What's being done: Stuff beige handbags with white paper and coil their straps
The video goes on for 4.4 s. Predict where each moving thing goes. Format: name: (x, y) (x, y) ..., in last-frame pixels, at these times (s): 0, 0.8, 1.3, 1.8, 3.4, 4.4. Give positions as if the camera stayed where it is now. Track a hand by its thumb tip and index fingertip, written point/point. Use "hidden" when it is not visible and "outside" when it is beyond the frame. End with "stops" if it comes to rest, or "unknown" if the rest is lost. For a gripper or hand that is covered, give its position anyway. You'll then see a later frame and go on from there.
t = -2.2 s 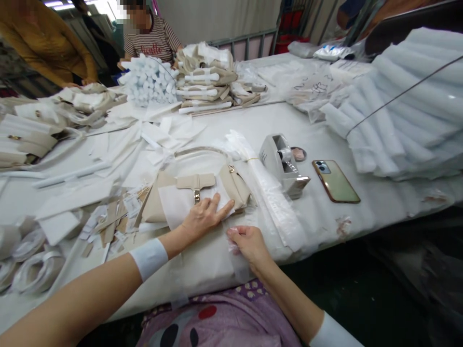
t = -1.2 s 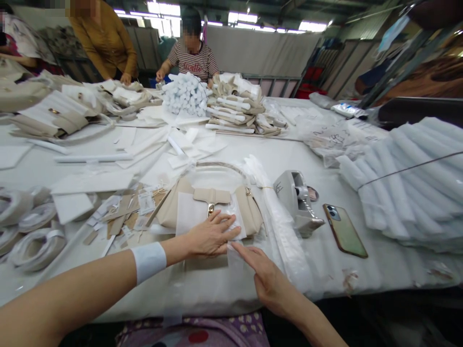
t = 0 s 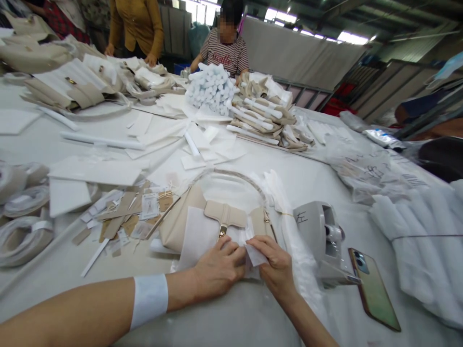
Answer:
left hand: (241, 273)/(242, 267) (243, 264)/(244, 262) (243, 258)/(251, 245) (243, 260)/(250, 245) (238, 262)/(249, 250) (242, 261)/(250, 247)
right hand: (263, 260)/(247, 242) (249, 229)/(252, 238) (250, 224)/(256, 233) (250, 237)/(244, 231) unknown

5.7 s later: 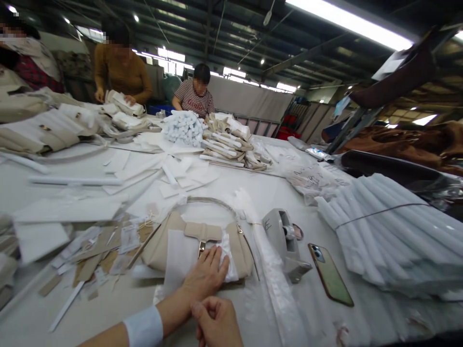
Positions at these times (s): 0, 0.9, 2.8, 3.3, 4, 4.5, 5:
white rectangular foam sheet: (69, 209) (69, 209) (72, 194) (159, 172) (274, 236) (213, 236) (215, 244)
right hand: (192, 296)/(196, 317) (234, 265)/(227, 251) (103, 209)/(95, 202) (190, 184)/(191, 190) (281, 265)/(281, 246) (229, 254)/(221, 244) (229, 255)/(223, 241)

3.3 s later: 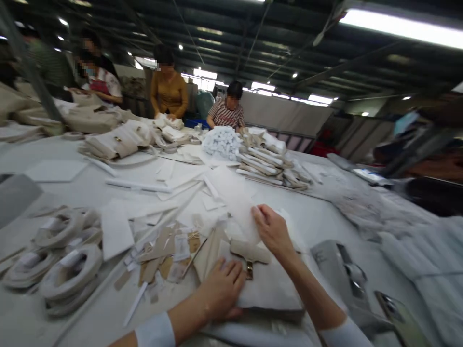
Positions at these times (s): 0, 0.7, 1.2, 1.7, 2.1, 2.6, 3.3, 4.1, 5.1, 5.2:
white rectangular foam sheet: (236, 199) (395, 306) (281, 274) (279, 282) (278, 281) (271, 277) (264, 282) stops
left hand: (250, 316)/(250, 274) (266, 323)/(266, 290) (258, 310)/(262, 284) (246, 311)/(259, 286) (248, 302)/(259, 285) (247, 301)/(257, 285) (246, 301)/(248, 293) (269, 309)/(275, 275) (267, 308)/(278, 285) (267, 309)/(278, 284)
right hand: (256, 211)/(253, 216) (386, 338)/(380, 310) (291, 296)/(280, 281) (288, 295)/(280, 276) (287, 298)/(278, 278) (281, 279)/(270, 262) (277, 295)/(258, 278) (274, 301)/(262, 279) unknown

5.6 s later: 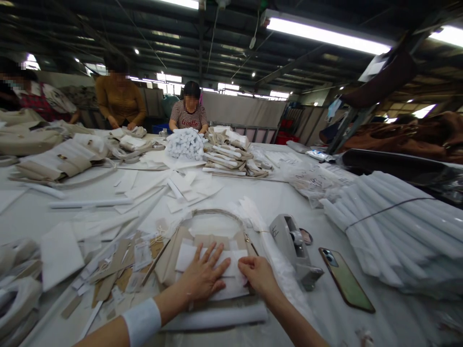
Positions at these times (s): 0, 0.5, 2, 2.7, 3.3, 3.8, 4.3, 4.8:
white foam tube: (213, 316) (213, 316) outside (202, 294) (201, 284) (211, 287) (205, 291) (205, 291)
clear plastic strip: (239, 273) (235, 272) (243, 337) stops
left hand: (223, 281)/(230, 260) (228, 281)/(232, 262) (217, 285)/(236, 269) (219, 282)/(235, 267) (222, 285)/(235, 267) (216, 289)/(237, 270) (214, 290)/(238, 270) (217, 288)/(238, 268)
right hand: (240, 263)/(237, 266) (243, 272)/(238, 265) outside (239, 317)/(236, 307) (235, 297)/(228, 290) (254, 294)/(260, 286) (248, 294)/(256, 270) (244, 283)/(236, 282)

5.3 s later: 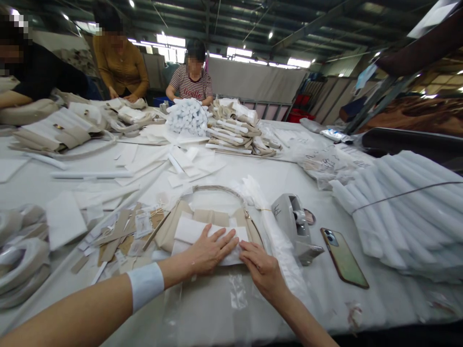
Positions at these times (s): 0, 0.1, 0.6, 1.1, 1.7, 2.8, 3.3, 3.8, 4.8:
clear plastic strip: (238, 294) (238, 294) (238, 294) (238, 294) (237, 294) (238, 260) (238, 244) (235, 233) (236, 235)
left hand: (218, 257)/(238, 240) (219, 258)/(238, 242) (219, 258)/(238, 247) (233, 269)/(241, 242) (232, 262)/(238, 248) (232, 260)/(232, 252) (228, 258)/(235, 247) (228, 254)/(238, 243) (228, 255)/(238, 242)
right hand: (245, 255)/(239, 257) (245, 259)/(238, 259) (244, 247)/(237, 240) (234, 257)/(233, 238) (260, 296)/(240, 285) (238, 244)/(231, 246) (235, 232)/(234, 237) (235, 229)/(238, 232) (235, 231)/(227, 221)

